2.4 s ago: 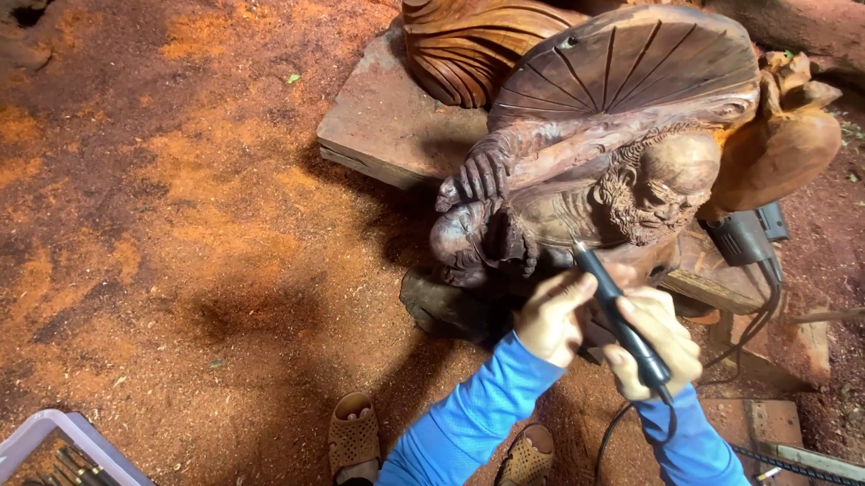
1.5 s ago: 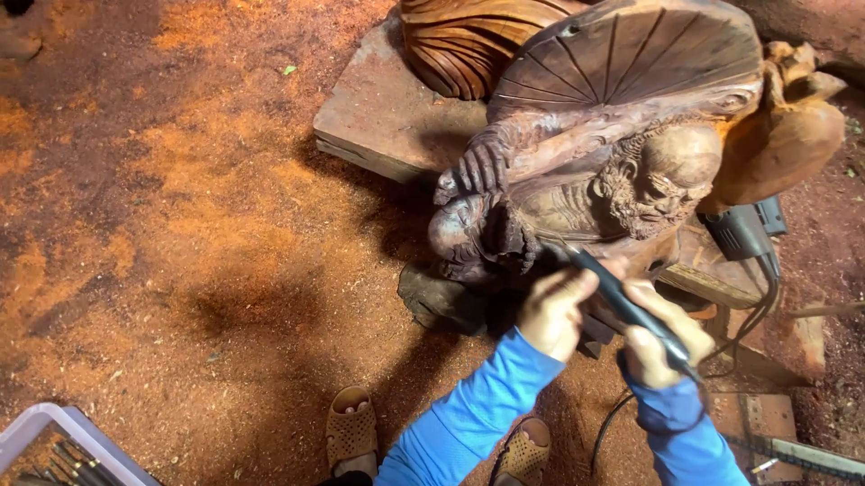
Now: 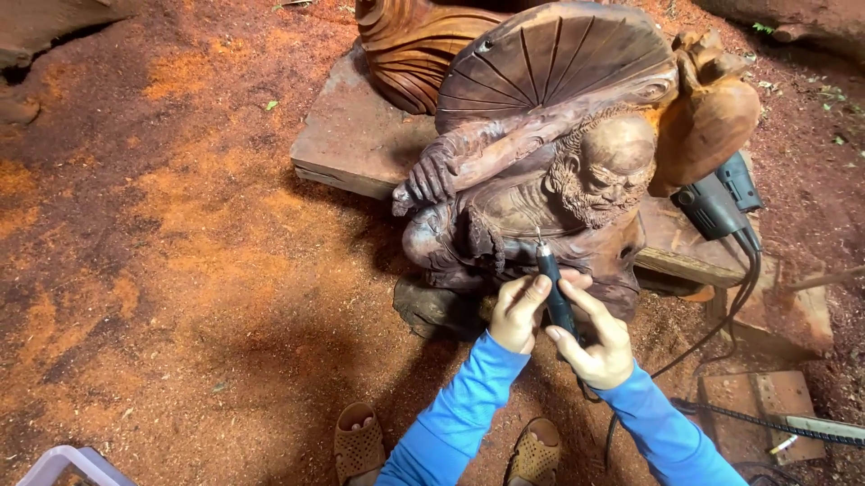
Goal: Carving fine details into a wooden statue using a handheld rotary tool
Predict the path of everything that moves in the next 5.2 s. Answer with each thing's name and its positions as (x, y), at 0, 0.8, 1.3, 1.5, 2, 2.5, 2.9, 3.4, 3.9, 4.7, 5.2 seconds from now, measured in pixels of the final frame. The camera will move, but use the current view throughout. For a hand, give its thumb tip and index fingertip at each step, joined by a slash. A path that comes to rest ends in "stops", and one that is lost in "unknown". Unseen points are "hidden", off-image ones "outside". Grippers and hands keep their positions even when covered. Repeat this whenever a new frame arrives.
black corded rotary carving tool: (557, 300) (585, 306) (592, 280) (588, 277) (588, 276) (588, 273) (588, 274) (591, 275) stops
left hand: (553, 272)/(574, 278) (578, 275)/(595, 274) (585, 254)/(594, 256) (580, 249)/(590, 252) (579, 247)/(588, 255) (581, 250)/(590, 249) (578, 250)/(589, 249) (572, 260)/(591, 252) stops
right hand: (551, 329)/(563, 283) (615, 333)/(591, 297) (585, 315)/(580, 269) (586, 311)/(577, 266) (585, 309)/(575, 267) (594, 307)/(581, 267) (594, 307)/(582, 267) (599, 310)/(589, 262) (600, 309)/(589, 262) (603, 304)/(591, 258) (608, 305)/(593, 259)

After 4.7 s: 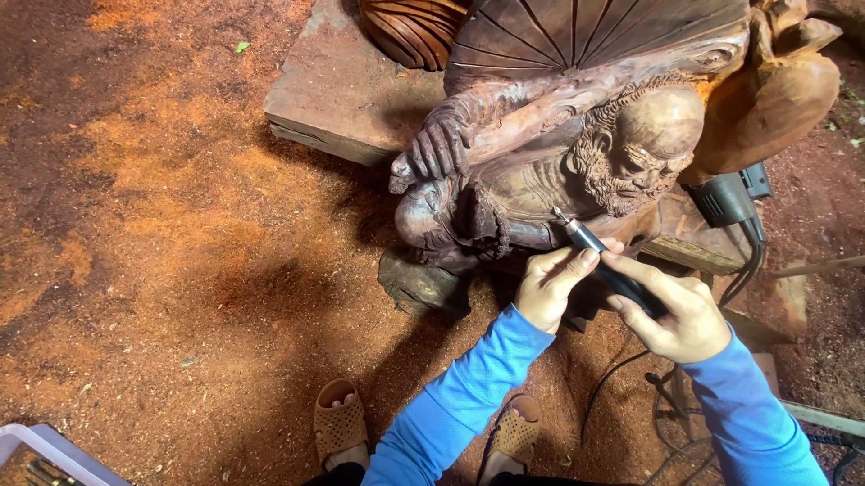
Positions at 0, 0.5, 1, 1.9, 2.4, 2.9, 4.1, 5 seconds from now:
black corded rotary carving tool: (614, 270) (616, 269) (619, 270) (621, 270) (621, 269) (622, 272) (620, 273) (655, 277)
left hand: (593, 256)/(611, 245) (595, 257)/(614, 245) (598, 259)/(616, 249) (602, 260)/(617, 247) (600, 258)/(617, 248) (598, 259)/(618, 248) (599, 264)/(617, 250) (614, 266)/(626, 245)
right hand: (620, 306)/(613, 255) (624, 307)/(615, 257) (628, 309)/(617, 258) (627, 307)/(620, 257) (626, 307)/(618, 257) (629, 310)/(617, 260) (634, 311)/(619, 263) (674, 303)/(668, 270)

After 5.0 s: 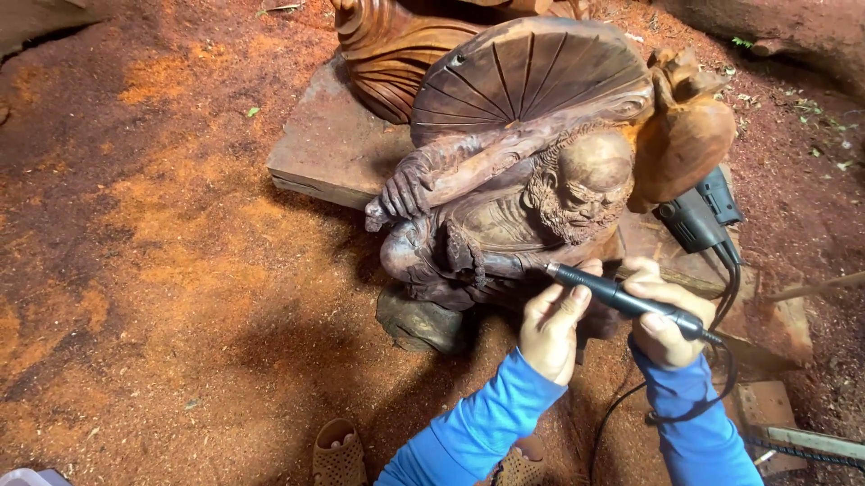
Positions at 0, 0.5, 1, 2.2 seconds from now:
black corded rotary carving tool: (623, 300) (611, 283) stops
left hand: (583, 291)/(595, 271) (571, 272)/(586, 257) (580, 266)/(582, 258) (583, 266)/(586, 261)
right hand: (644, 325)/(636, 293) (629, 306)/(620, 273) (628, 299)/(615, 271) (633, 298)/(619, 268)

